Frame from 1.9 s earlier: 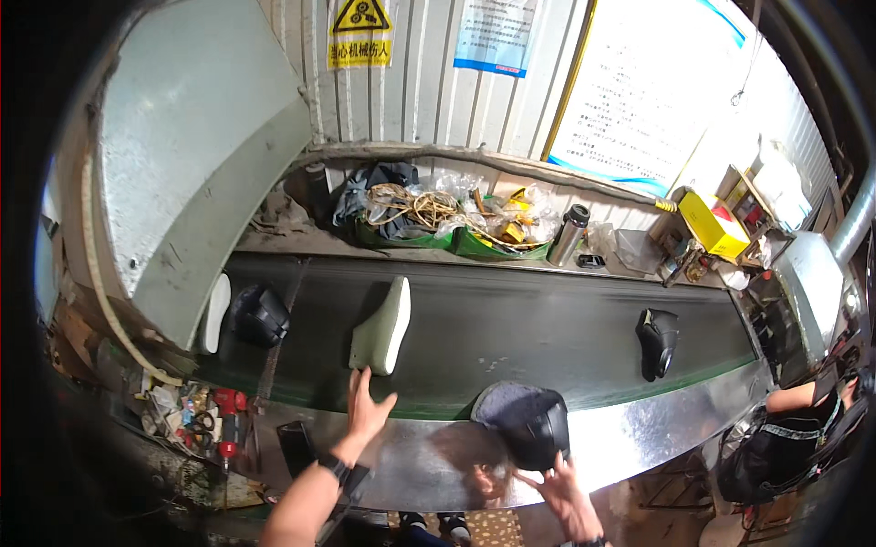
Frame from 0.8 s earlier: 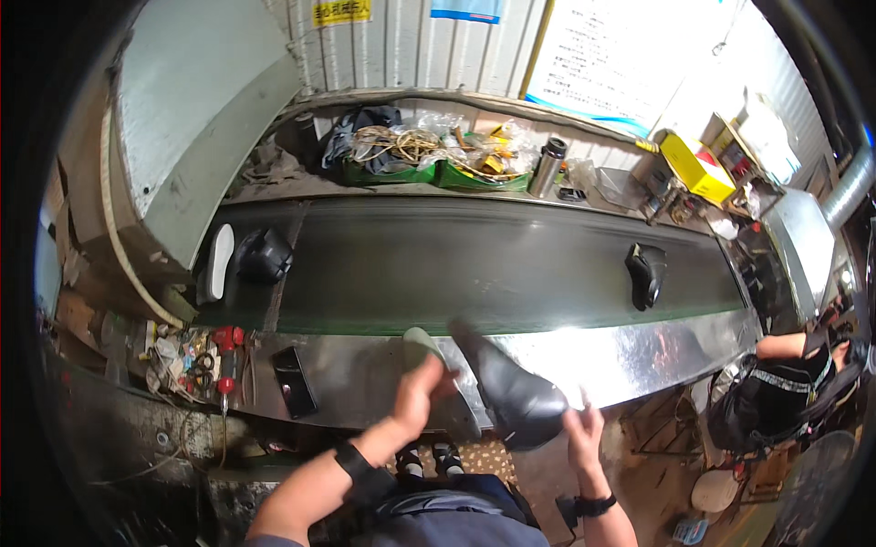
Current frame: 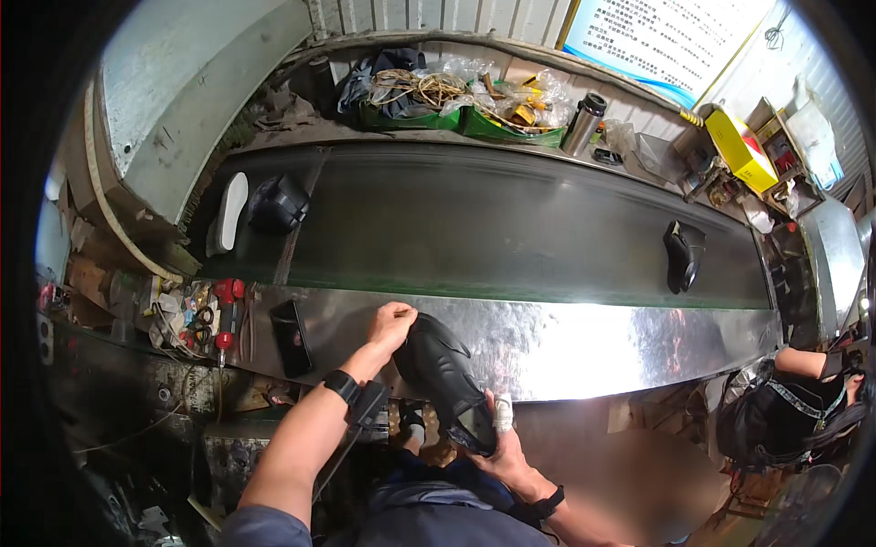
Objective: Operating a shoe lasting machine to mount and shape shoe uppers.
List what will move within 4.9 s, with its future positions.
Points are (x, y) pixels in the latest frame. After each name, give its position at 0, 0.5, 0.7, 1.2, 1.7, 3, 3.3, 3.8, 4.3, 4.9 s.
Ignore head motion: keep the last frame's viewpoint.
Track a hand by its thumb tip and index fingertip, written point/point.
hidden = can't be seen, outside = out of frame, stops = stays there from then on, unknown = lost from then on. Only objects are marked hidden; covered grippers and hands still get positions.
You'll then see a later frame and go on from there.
black leather shoe upper: (443, 375) (444, 374) (438, 375) (309, 485) outside outside stops
green shoe last: (465, 417) (471, 419) (473, 428) outside outside outside stops
left hand: (415, 309)/(413, 313) (432, 321)/(411, 318) (419, 321)/(405, 323) (224, 443)/(227, 442) outside outside stops
right hand: (463, 449)/(495, 394) (463, 443)/(485, 394) (473, 455)/(490, 394) (340, 461)/(346, 441) outside (200, 534)/(197, 528) stops

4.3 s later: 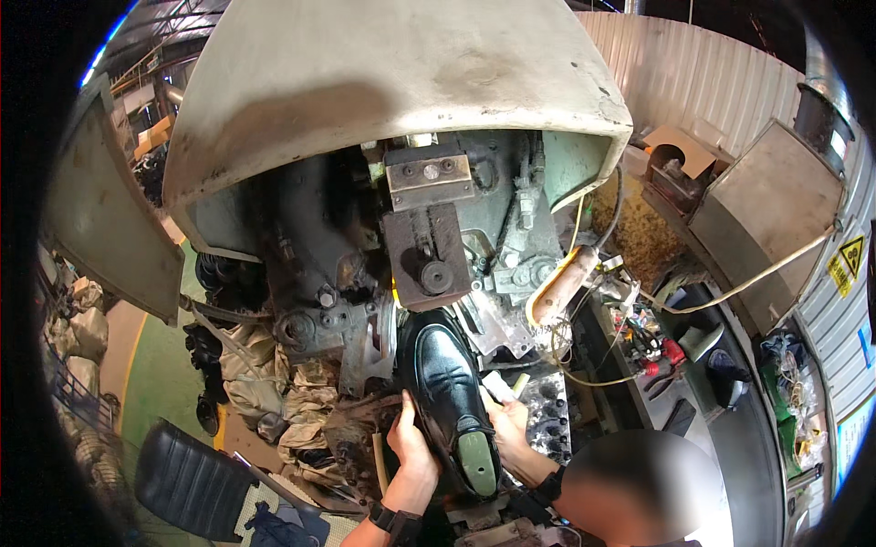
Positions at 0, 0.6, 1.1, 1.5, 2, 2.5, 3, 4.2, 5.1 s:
green shoe last: (475, 458) (477, 457) (470, 460) (472, 462) (472, 462) (472, 462) (473, 452) (469, 443) (465, 440)
left hand: (402, 393)/(423, 396) (402, 394)/(422, 391) (404, 393)/(425, 396) (326, 447)/(333, 450) (342, 481)/(356, 494) (336, 478)/(334, 481) (413, 401)/(444, 389) (477, 449)/(460, 412) (476, 447)/(465, 405)
right hand: (479, 392)/(479, 385) (479, 387)/(475, 379) (479, 381)/(476, 379) (555, 400)/(559, 397) (563, 418)/(578, 408) (565, 406)/(572, 398) (490, 389)/(463, 391) (491, 436)/(483, 425) (637, 491)/(633, 495)

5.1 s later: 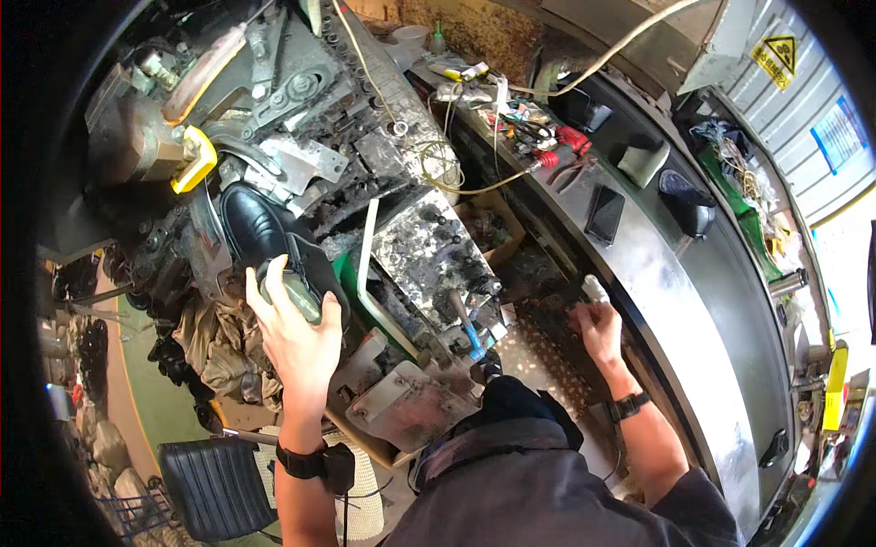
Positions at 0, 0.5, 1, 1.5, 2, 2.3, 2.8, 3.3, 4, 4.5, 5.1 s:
black leather shoe upper: (274, 243) (273, 245) (273, 250) (252, 244) (264, 269) (284, 270) (300, 274) (300, 274) (300, 274) (300, 274) (300, 264)
green shoe last: (293, 293) (287, 299) (273, 301) (248, 301) (242, 308) (256, 305) (267, 301) (267, 301) (267, 301) (267, 301) (304, 300)
left hand: (322, 298)/(277, 255) (305, 301)/(265, 257) (293, 292)/(245, 258) (282, 294)/(230, 259) (266, 292)/(226, 250) (283, 295)/(238, 251) (295, 424)/(263, 406) (322, 464)/(299, 450) (351, 467)/(331, 453) (351, 476)/(332, 464) (302, 300)/(246, 300)
right hand: (580, 304)/(578, 310) (635, 294)/(635, 294) (663, 304)/(678, 281) (682, 291)/(708, 283) (700, 256)/(700, 256) (645, 312)/(656, 288) (627, 320)/(649, 282) (628, 318)/(651, 282) (628, 318)/(650, 283) (629, 317)/(651, 290) (619, 325)/(639, 290)

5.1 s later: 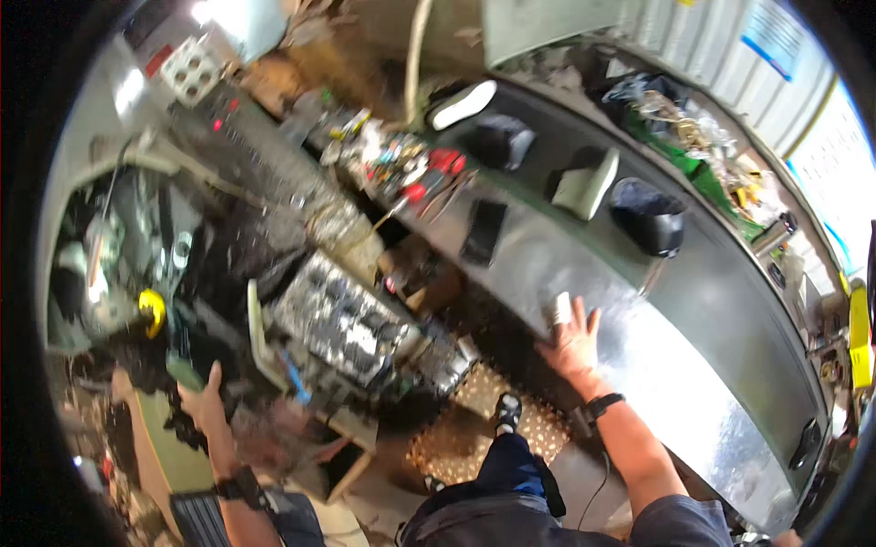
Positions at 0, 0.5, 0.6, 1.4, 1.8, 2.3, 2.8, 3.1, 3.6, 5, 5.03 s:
black leather shoe upper: (196, 345) (299, 331) (396, 311) (783, 392) stops
green shoe last: (185, 371) (247, 350) (424, 321) (785, 385) (785, 385) (785, 385) (785, 385) (785, 385) (785, 385) hidden hidden
black leather shoe upper: (647, 216) (647, 216) (647, 216) (647, 216) (640, 237) (612, 241) (686, 315) (684, 372) (586, 332) (402, 354) (377, 361)
green shoe last: (586, 186) (586, 186) (586, 186) (601, 194) (592, 235) (591, 304) (586, 322) (591, 329) (582, 380) (426, 447) (407, 450)
left hand: (216, 369)/(185, 372) (277, 368)/(268, 352) (330, 344)/(341, 328) (599, 242)/(582, 198) (560, 283)/(589, 258) (571, 388)/(596, 365) (606, 347)/(585, 306) (595, 284)/(593, 298) (591, 262)/(581, 267) (288, 286)/(296, 289) (252, 298)/(264, 302)
right hand: (542, 347)/(556, 304) (514, 302)/(508, 297) (544, 277)/(515, 280) (684, 340)/(703, 349) (684, 270)/(690, 295) (659, 231)/(667, 244) (711, 360)/(706, 352) (674, 435)/(685, 425) (565, 394)/(633, 365) (397, 350)/(402, 343) (366, 355)/(371, 348)

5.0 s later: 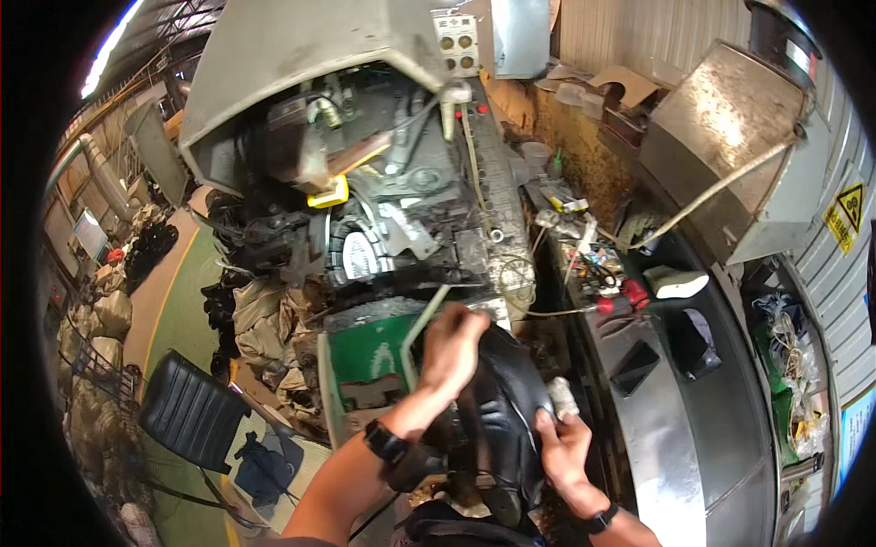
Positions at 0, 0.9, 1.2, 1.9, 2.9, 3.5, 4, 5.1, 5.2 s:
black leather shoe upper: (501, 413) (405, 302) (412, 315) (414, 323) (429, 321) (407, 295) (396, 284) hidden hidden
green shoe last: (500, 498) (419, 359) (426, 382) (417, 392) (448, 406) (411, 367) (401, 360) hidden hidden
black leather shoe upper: (691, 342) (691, 342) (691, 342) (691, 342) (691, 342) (691, 342) (691, 342) (713, 390) (714, 392)
left hand: (490, 320)/(487, 325) (338, 288)/(361, 288) (345, 300)/(360, 302) (345, 297)/(363, 306) (331, 410)/(343, 427) (341, 297)/(357, 285) (343, 298)/(365, 295) (425, 318)/(417, 296) (459, 325)/(453, 296)
right hand: (544, 419)/(544, 414) (394, 299)/(393, 298) (400, 299)/(398, 298) (403, 295)/(400, 296) (589, 402)/(589, 402) (433, 289)/(427, 300) (396, 288)/(426, 289) (713, 413)/(708, 426) (715, 416)/(710, 427)

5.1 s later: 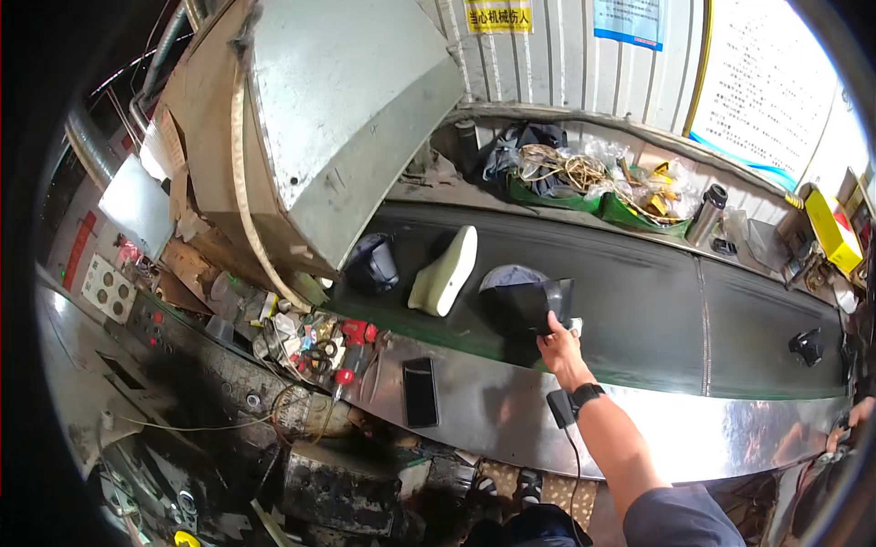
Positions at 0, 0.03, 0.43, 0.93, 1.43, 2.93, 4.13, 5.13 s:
black leather shoe upper: (526, 299) (529, 300) (614, 380) (641, 439) (649, 437) (544, 465) hidden outside
green shoe last: (445, 273) (445, 273) (445, 273) (483, 297) (558, 426) (559, 513) outside outside
left hand: outside (267, 545)/(236, 545) (446, 340)/(415, 309) (462, 340)/(469, 298) (580, 495)/(582, 492) (521, 405)/(509, 407) outside outside
right hand: (550, 314)/(565, 317) (555, 313)/(568, 317) (646, 420)/(654, 407) (668, 487)/(651, 472) (683, 467)/(675, 454) (556, 526)/(571, 479) outside (246, 536)/(246, 530)

